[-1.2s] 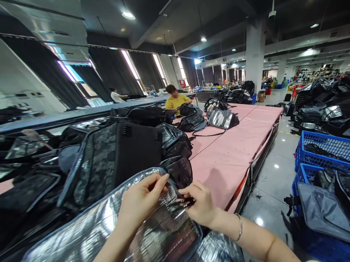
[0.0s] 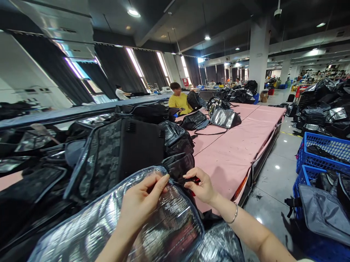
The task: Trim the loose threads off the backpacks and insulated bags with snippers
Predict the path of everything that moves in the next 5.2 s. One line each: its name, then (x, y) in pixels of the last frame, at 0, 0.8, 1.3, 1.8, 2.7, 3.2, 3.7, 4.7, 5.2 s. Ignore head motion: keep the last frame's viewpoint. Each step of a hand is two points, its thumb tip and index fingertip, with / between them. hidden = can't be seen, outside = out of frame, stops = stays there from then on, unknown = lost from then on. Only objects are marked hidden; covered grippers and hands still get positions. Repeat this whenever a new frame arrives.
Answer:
black insulated backpack with foil and blue lining: (139, 229) (141, 261) outside outside outside (136, 261) outside outside hidden
black thread snippers with red ribbon: (191, 180) (211, 169) (219, 186) (214, 194) (216, 191) (213, 193) (211, 178) hidden hidden
right hand: (182, 185)/(185, 181) (210, 171)/(211, 171) (210, 191)/(212, 192) (204, 201)/(211, 197) (208, 198)/(212, 195) (205, 198)/(209, 196) (209, 184)/(211, 178) unknown

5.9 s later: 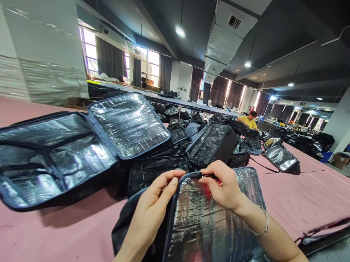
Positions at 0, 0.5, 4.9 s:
black thread snippers with red ribbon: (202, 175) (199, 182) hidden
left hand: (181, 181)/(182, 176) (179, 198)/(184, 191) (170, 224)/(177, 212)
right hand: (201, 177)/(201, 176) (198, 178)/(190, 178) (197, 193)/(204, 202)

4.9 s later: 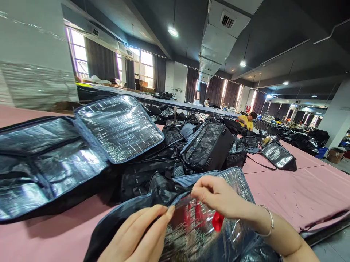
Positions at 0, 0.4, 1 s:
black insulated backpack with foil and blue lining: (191, 226) (196, 222) (205, 218)
left hand: (159, 229)/(167, 217) (163, 207)/(171, 203) (170, 191)/(170, 191)
right hand: (187, 196)/(195, 204) (173, 188)/(176, 202) (173, 187)/(180, 194)

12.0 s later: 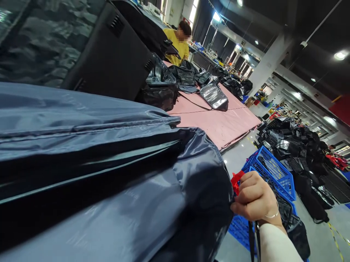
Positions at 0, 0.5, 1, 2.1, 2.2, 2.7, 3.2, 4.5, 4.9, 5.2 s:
black insulated backpack with foil and blue lining: (120, 182) (70, 208) (39, 232) (9, 230) (9, 231) (4, 236) (11, 244) (45, 239) (12, 255) (10, 259)
black thread snippers with red ribbon: (253, 237) (251, 200) (149, 127) (21, 130) (12, 131) (30, 138) (12, 150) (82, 138) (106, 155) (104, 190)
right hand: (229, 211)/(242, 215) (235, 206)/(234, 203) (148, 134)/(141, 134) (45, 124)/(70, 118) (51, 120)/(78, 121) (71, 134)/(80, 124) (33, 153)/(9, 137) (98, 138)/(108, 129) (114, 174)/(115, 150) (99, 216)/(119, 184)

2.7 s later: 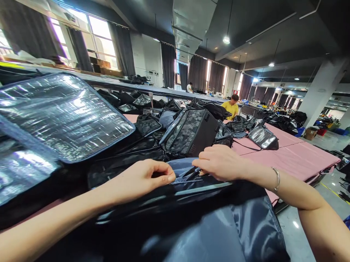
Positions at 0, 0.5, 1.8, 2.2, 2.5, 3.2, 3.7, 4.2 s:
black insulated backpack with foil and blue lining: (180, 215) (184, 218) (193, 218) (186, 220) (185, 223) (183, 223) (185, 222) (188, 224)
black thread snippers with red ribbon: (189, 174) (184, 179) (199, 174) (207, 183) (205, 203) (197, 198) (198, 199) (203, 197)
left hand: (177, 179)/(169, 187) (177, 182)/(169, 192) (180, 189)/(175, 199) (162, 196)/(176, 194) (156, 211)/(174, 209) (154, 210)/(175, 208) (156, 215)/(174, 212) (170, 210)/(179, 204)
right hand: (197, 173)/(199, 168) (188, 180)/(183, 173) (204, 174)/(206, 170) (210, 194)/(209, 181) (203, 218)/(210, 202) (194, 210)/(203, 201) (197, 211)/(205, 200) (196, 208)/(203, 198)

